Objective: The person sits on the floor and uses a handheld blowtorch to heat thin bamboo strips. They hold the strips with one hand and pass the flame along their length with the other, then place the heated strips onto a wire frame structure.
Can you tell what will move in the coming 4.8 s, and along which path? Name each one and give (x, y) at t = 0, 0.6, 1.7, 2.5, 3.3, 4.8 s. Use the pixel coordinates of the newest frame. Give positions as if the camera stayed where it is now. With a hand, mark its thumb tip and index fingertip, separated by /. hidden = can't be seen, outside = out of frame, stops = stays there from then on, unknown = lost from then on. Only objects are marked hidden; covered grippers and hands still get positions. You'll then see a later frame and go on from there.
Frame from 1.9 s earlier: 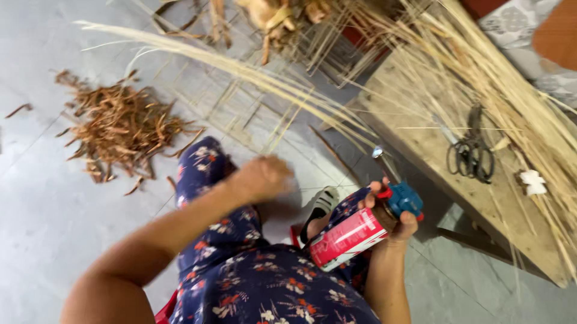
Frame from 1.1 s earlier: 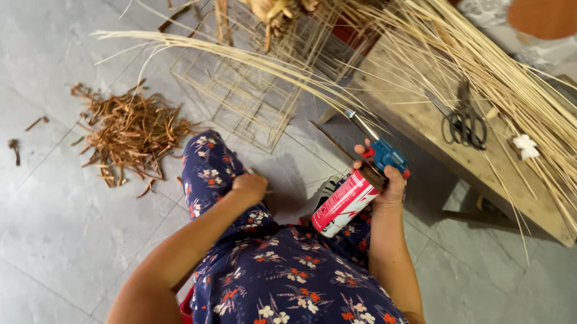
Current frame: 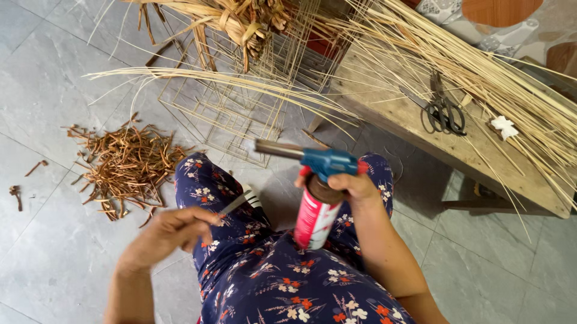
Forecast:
blowtorch with red gas canister: (323, 189) (307, 182) (367, 175) (311, 178) (359, 176) (389, 161)
thin bamboo strip: (233, 205) (193, 178) (285, 128) (316, 133) (265, 125) (290, 129)
left hand: (201, 227)/(214, 222) (56, 273)/(64, 277) (251, 177)/(264, 175) (259, 202)/(259, 178) (246, 174)/(252, 169) (247, 180)/(253, 175)
right hand: (333, 182)/(308, 163) (302, 188)/(279, 153) (379, 174)/(364, 140) (303, 180)/(291, 150) (363, 171)/(354, 143) (401, 148)/(398, 121)

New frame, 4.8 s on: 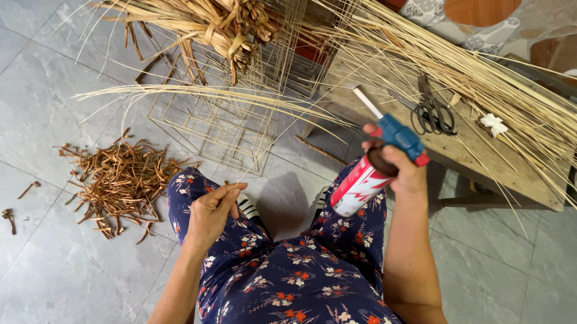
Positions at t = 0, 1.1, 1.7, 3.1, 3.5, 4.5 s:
blowtorch with red gas canister: (377, 164) (342, 192) (351, 190) (346, 182) (337, 191) (338, 204)
thin bamboo strip: (278, 137) (279, 136) (279, 132) (279, 136) (277, 136) (271, 150)
left hand: (237, 190)/(244, 185) (245, 180)/(251, 173) (243, 185)/(247, 174) (251, 176)/(255, 169) (258, 166)/(261, 161) (255, 169)/(256, 162)
right hand: (387, 150)/(383, 123) (345, 188)/(333, 159) (353, 186)/(342, 155) (351, 173)/(338, 148) (340, 184)/(328, 157) (338, 202)/(324, 174)

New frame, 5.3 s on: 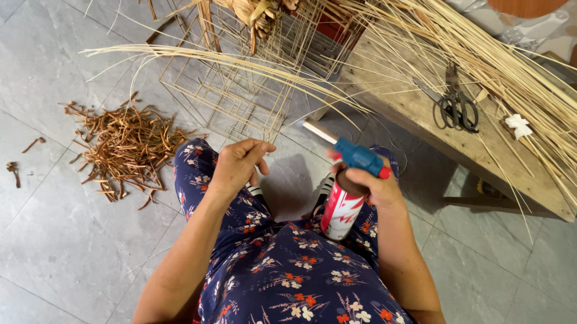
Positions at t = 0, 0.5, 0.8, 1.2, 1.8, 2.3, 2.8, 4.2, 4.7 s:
blowtorch with red gas canister: (350, 182) (343, 178) (354, 153) (358, 168) (367, 167) (356, 184) (377, 164) (352, 180) (351, 178)
thin bamboo strip: (290, 125) (302, 135) (310, 142) (285, 131) (293, 128) (292, 129) (293, 128) (286, 129) (287, 129)
left hand: (265, 146)/(273, 149) (288, 148)/(297, 154) (283, 167)/(289, 160) (262, 153)/(266, 150) (270, 150)/(271, 147) (270, 148)/(271, 144) (267, 148)/(267, 143) (261, 153)/(263, 149) (261, 155)/(263, 150)
right hand: (353, 173)/(344, 148) (348, 170)/(337, 146) (358, 140)/(352, 112) (361, 158)/(354, 137) (373, 154)/(367, 132) (358, 174)/(348, 148) (383, 151)/(377, 130) (353, 172)/(347, 148) (355, 167)/(349, 139)

